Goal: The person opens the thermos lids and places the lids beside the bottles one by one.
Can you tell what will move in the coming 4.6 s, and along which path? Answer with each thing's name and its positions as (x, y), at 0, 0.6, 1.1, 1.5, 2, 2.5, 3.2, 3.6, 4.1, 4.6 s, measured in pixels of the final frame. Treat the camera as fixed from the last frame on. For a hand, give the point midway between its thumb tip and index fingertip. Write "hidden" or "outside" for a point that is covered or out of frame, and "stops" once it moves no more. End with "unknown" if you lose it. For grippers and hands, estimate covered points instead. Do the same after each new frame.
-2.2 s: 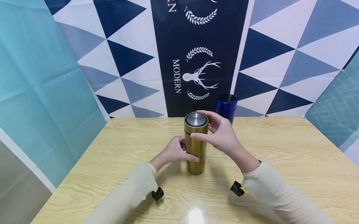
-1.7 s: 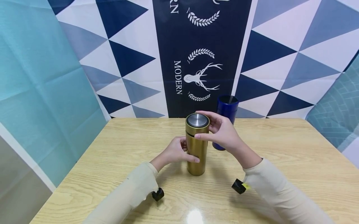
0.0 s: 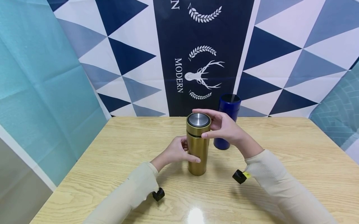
gold thermos bottle: (197, 154) (197, 154) (198, 154) (198, 154) (198, 154) (197, 153) (177, 144) (162, 138) (154, 136) (152, 137)
gold thermos lid with silver top: (199, 124) (198, 124) (198, 124) (199, 124) (200, 120) (210, 117) (229, 127) (240, 136) (244, 151) (249, 161)
left hand: (205, 151) (205, 152) (205, 151) (205, 151) (205, 151) (206, 151) (185, 142) (170, 136) (161, 134) (159, 134)
right hand: (203, 123) (202, 124) (204, 124) (204, 124) (205, 120) (215, 117) (234, 125) (245, 136) (249, 149) (250, 159)

